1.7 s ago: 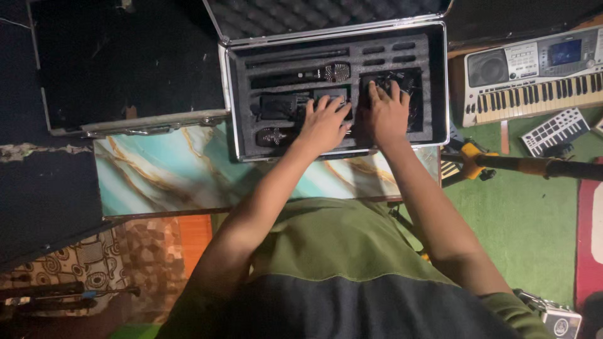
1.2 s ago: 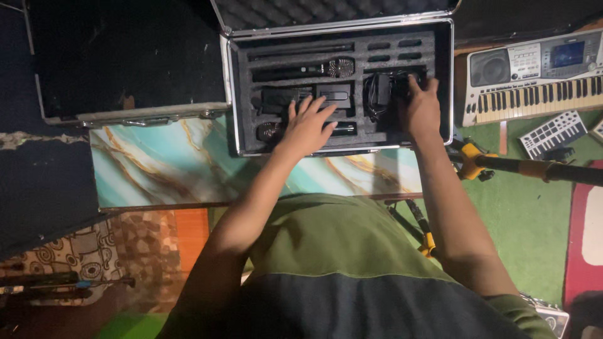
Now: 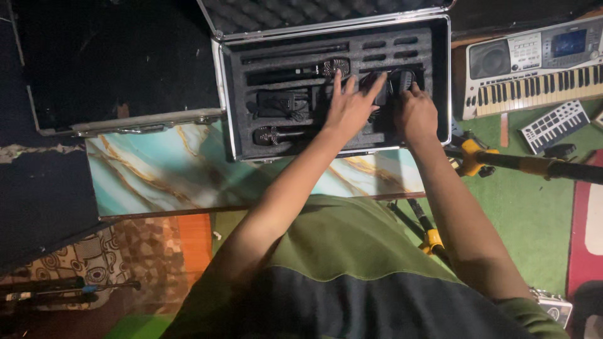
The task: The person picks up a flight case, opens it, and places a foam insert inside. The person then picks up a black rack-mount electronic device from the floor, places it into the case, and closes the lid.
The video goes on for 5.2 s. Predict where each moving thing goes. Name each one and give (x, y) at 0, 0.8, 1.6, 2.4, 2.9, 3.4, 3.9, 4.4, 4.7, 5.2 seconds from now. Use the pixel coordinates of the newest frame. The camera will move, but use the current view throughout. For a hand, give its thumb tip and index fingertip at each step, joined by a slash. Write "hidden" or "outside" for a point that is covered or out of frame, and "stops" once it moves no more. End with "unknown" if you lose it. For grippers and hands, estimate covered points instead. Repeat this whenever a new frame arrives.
left hand: (376, 107)/(382, 80) (372, 109)/(373, 82) (368, 107)/(371, 81) (358, 109)/(361, 90) (312, 109)/(301, 75) (209, 165)/(178, 120) (155, 172)/(130, 122) (99, 185)/(113, 126) (154, 250)/(196, 196) outside
right hand: (400, 103)/(403, 93) (397, 104)/(404, 78) (387, 110)/(405, 86) (372, 105)/(375, 95) (375, 109)/(386, 80) (360, 142)/(367, 97) (348, 172)/(364, 132) (315, 298)/(356, 279) outside outside

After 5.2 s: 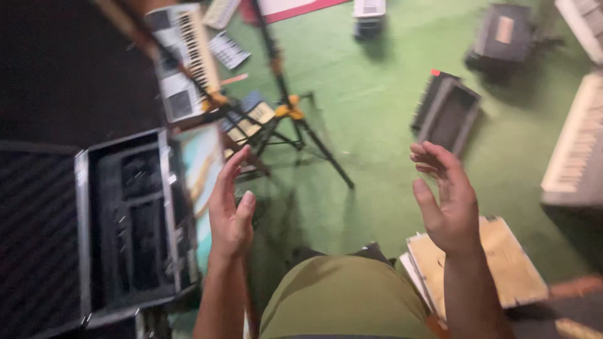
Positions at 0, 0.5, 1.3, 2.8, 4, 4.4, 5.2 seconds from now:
dark grey foam tray insert: (450, 118) (450, 118) (450, 118) (450, 118) (450, 118) (447, 113) (487, 78)
left hand: (253, 193)/(241, 151) (468, 188)/(477, 149) (601, 99)/(591, 58) outside (436, 90)/(429, 90) (436, 110)/(427, 105) (466, 73)/(457, 65)
right hand: (417, 179)/(428, 142) outside outside outside (489, 127)/(492, 129) (462, 129)/(471, 130) (512, 95)/(512, 98)

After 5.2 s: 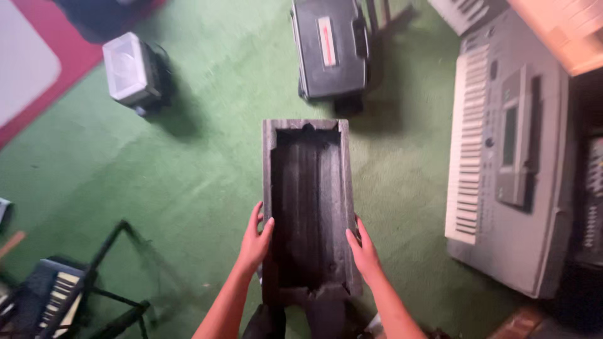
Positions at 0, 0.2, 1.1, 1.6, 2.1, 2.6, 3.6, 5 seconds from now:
dark grey foam tray insert: (308, 209) (304, 226) outside outside outside hidden outside outside
left hand: (271, 223)/(259, 204) (249, 244)/(231, 214) outside outside unknown
right hand: (348, 232)/(355, 219) (364, 255)/(373, 231) outside outside/(148, 326) outside outside outside outside

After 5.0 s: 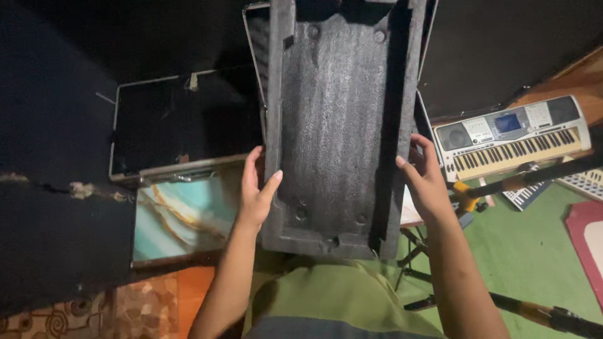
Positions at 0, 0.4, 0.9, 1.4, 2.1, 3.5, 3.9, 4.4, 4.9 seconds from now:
dark grey foam tray insert: (341, 122) (345, 96) (361, 68) (381, 62) (359, 121) (352, 134) stops
left hand: (280, 175)/(263, 149) (283, 115)/(269, 89) (377, 146)/(373, 121) (363, 140)/(367, 119) (331, 172)/(332, 159) (312, 134)/(298, 111) (313, 136)/(297, 113) stops
right hand: (400, 162)/(409, 138) (386, 137)/(395, 112) (381, 128)/(383, 113) (412, 106)/(418, 79) (403, 166)/(391, 148) (384, 118)/(389, 95) (379, 121)/(387, 97) (362, 143)/(359, 123) (361, 142)/(360, 122)

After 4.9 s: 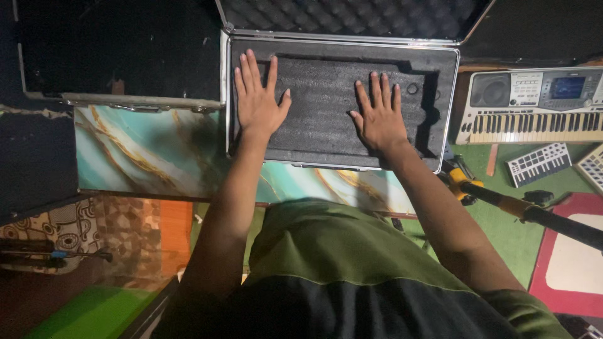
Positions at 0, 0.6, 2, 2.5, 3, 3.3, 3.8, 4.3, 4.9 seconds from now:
dark grey foam tray insert: (339, 105) (338, 106) (325, 119) (325, 119) (325, 119) (325, 119) (325, 119) (325, 119) hidden
left hand: (287, 90)/(272, 55) (282, 100)/(273, 69) (257, 191)/(226, 129) (175, 177)/(148, 111) (256, 242)/(291, 190) (300, 338)/(347, 308) outside outside outside
right hand: (352, 112)/(360, 82) (353, 116)/(364, 83) (401, 184)/(437, 133) (367, 225)/(410, 189) outside outside outside outside outside

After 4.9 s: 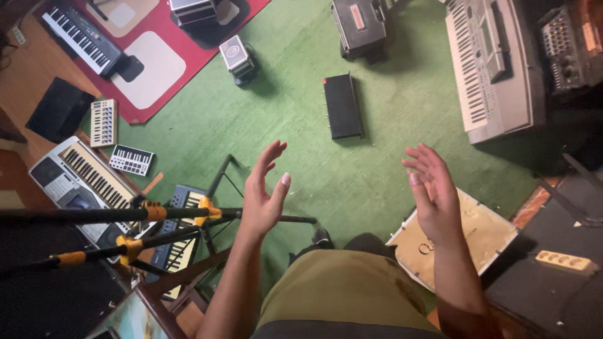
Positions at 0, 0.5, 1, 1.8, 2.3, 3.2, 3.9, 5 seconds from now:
left hand: (288, 178)/(276, 140) (282, 108)/(269, 77) (304, 17)/outside outside outside outside outside (350, 26)/(356, 25)
right hand: (412, 176)/(420, 146) (406, 93)/(409, 69) outside outside outside outside outside (373, 81)/(384, 86)

